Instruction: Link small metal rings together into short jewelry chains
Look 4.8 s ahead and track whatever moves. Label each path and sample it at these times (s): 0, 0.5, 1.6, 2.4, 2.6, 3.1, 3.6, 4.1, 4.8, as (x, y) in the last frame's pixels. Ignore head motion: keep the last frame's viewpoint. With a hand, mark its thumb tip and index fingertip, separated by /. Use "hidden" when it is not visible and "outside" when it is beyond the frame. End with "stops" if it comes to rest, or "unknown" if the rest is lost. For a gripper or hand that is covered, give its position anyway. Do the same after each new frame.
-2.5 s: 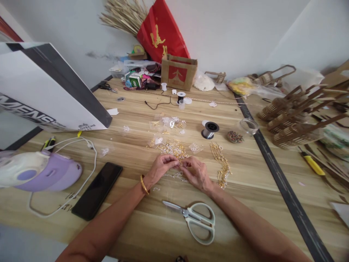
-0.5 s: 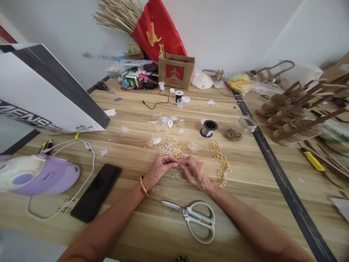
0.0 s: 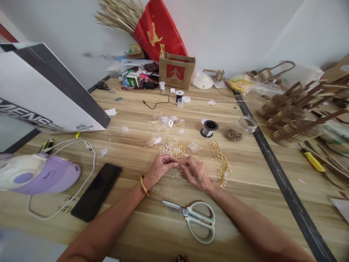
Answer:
short gold and pearl chain piece: (178, 173) (178, 173) (178, 173) (178, 173) (178, 173) (177, 174) (179, 175) (185, 176) (188, 178)
left hand: (181, 165)/(179, 163) (181, 166)/(179, 163) (182, 166)/(180, 164) (181, 165)/(179, 165) (181, 164)/(179, 165) (177, 162)/(177, 164) (180, 162)/(180, 164) (185, 178)/(184, 176) (183, 179)/(181, 181)
right hand: (183, 167)/(181, 167) (182, 167)/(180, 167) (182, 168)/(180, 167) (181, 170)/(180, 166) (180, 169)/(180, 167) (189, 164)/(185, 166) (183, 167)/(183, 168) (196, 163)/(196, 164) (198, 175)/(200, 177)

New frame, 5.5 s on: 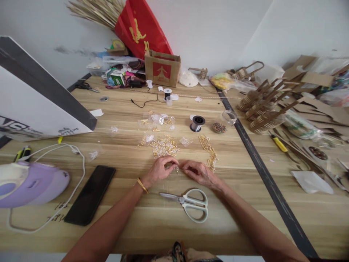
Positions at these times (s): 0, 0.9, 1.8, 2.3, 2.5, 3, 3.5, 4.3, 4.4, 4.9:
short gold and pearl chain piece: (178, 169) (183, 168) stops
left hand: (176, 165)/(179, 166) (178, 168)/(179, 170) (174, 169)/(179, 171) (176, 171)/(180, 172) (178, 171)/(180, 170) (180, 169)/(180, 171) (182, 167)/(182, 171) (183, 171)/(182, 172) stops
right hand: (185, 172)/(185, 174) (191, 162)/(191, 164) stops

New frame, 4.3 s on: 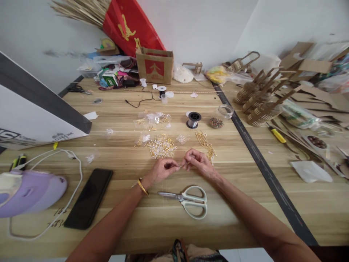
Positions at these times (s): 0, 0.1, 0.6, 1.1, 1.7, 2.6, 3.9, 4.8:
short gold and pearl chain piece: (182, 165) (181, 165) (180, 166) (181, 165) (179, 165) (176, 165) (171, 167) (171, 167)
left hand: (180, 169)/(179, 170) (180, 169)/(179, 170) (179, 169)/(178, 170) (178, 169)/(179, 170) (178, 168)/(178, 169) (177, 169)/(179, 167) (177, 158)/(179, 160) (186, 151)/(187, 152)
right hand: (188, 158)/(187, 160) (188, 158)/(186, 160) (188, 158)/(186, 160) (189, 157)/(187, 160) (189, 157)/(188, 159) (188, 158)/(187, 161) (171, 189)/(170, 191) unknown

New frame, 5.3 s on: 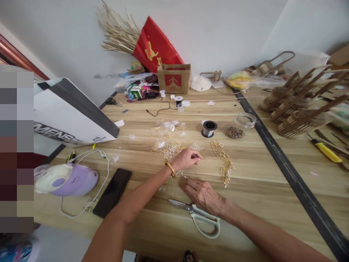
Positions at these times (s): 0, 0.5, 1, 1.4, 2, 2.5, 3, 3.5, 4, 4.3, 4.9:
short gold and pearl chain piece: (183, 175) (183, 175) (183, 175) (183, 175) (183, 176) (184, 180) (180, 181) (178, 181) stops
left hand: (200, 161)/(202, 161) (175, 173)/(177, 174) (163, 190)/(162, 192) (165, 186)/(164, 189) (181, 178)/(179, 176) (186, 181)/(185, 180) (184, 182)/(184, 178) (184, 183)/(185, 182) (185, 184)/(185, 184) (185, 184)/(185, 185) (184, 181)/(183, 181)
right hand: (187, 191)/(183, 192) (186, 189)/(185, 192) (185, 190)/(185, 193) (185, 189)/(185, 193) (188, 182)/(188, 184) (187, 181)/(186, 179) (186, 181)/(187, 183) (186, 182)/(187, 184) (186, 183)/(187, 185) (186, 183)/(187, 185) (187, 182)/(187, 182)

